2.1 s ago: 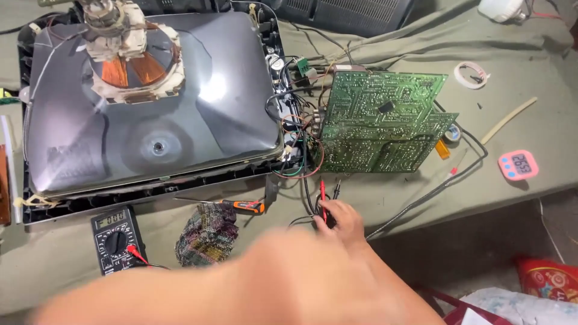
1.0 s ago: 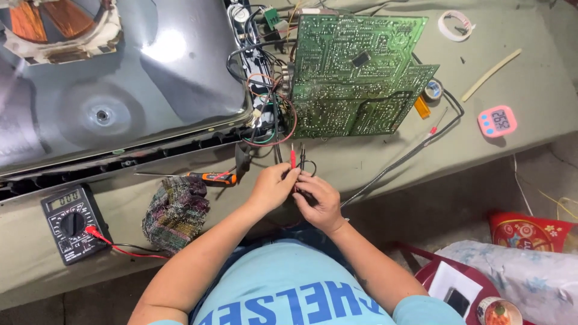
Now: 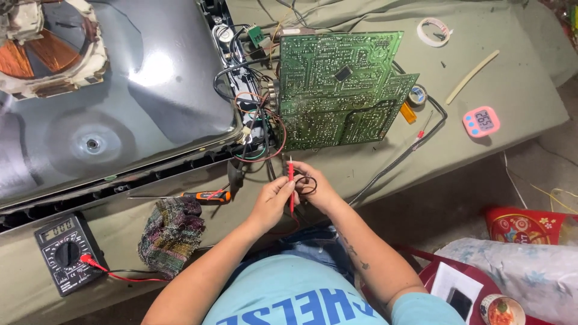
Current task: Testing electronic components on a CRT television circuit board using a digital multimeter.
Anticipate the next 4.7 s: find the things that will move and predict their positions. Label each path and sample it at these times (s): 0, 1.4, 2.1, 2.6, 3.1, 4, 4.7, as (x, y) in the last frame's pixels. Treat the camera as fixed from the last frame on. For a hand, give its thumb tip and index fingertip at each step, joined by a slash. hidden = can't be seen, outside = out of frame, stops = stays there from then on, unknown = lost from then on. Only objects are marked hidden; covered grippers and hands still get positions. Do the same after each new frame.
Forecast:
red multimeter probe: (291, 179) (288, 150) (282, 139) stops
black multimeter probe: (300, 183) (316, 148) (307, 145) stops
left hand: (292, 181)/(298, 196) (288, 157)/(284, 149) (278, 150)/(280, 135) (277, 154)/(281, 140) stops
right hand: (290, 185)/(288, 165) (313, 149)/(310, 143) (306, 149)/(303, 145) stops

